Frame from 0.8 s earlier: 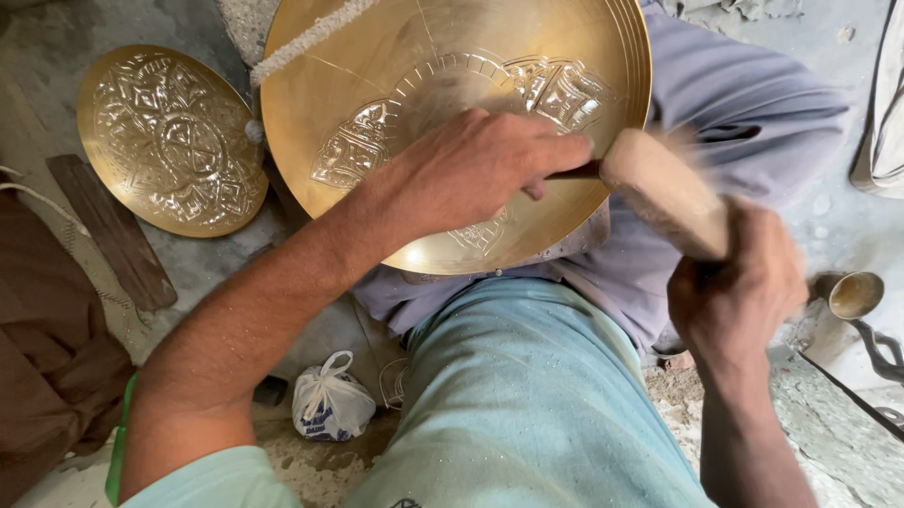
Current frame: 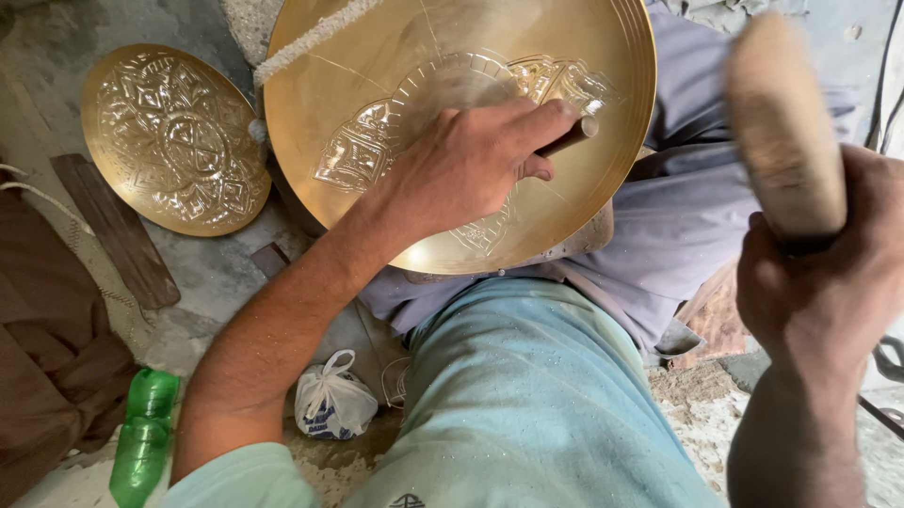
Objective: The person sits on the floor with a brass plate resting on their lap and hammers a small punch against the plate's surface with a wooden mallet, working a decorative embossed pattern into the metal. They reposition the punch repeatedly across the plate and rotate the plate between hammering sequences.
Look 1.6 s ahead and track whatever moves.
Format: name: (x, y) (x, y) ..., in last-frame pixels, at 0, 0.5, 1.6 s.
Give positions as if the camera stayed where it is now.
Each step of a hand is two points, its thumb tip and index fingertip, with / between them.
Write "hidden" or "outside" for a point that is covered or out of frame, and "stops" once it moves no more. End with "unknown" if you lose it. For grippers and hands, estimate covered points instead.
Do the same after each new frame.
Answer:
wooden mallet: (785, 134) (706, 190) (598, 79)
small metal punch: (565, 138) (594, 154) (471, 154)
large brass plate: (459, 106) (462, 105) (438, 119)
left hand: (552, 171)/(571, 114) (556, 155)/(585, 132) (493, 175)/(473, 155)
right hand: (766, 207)/(820, 167) (727, 244)/(751, 209) (724, 145)/(671, 74)

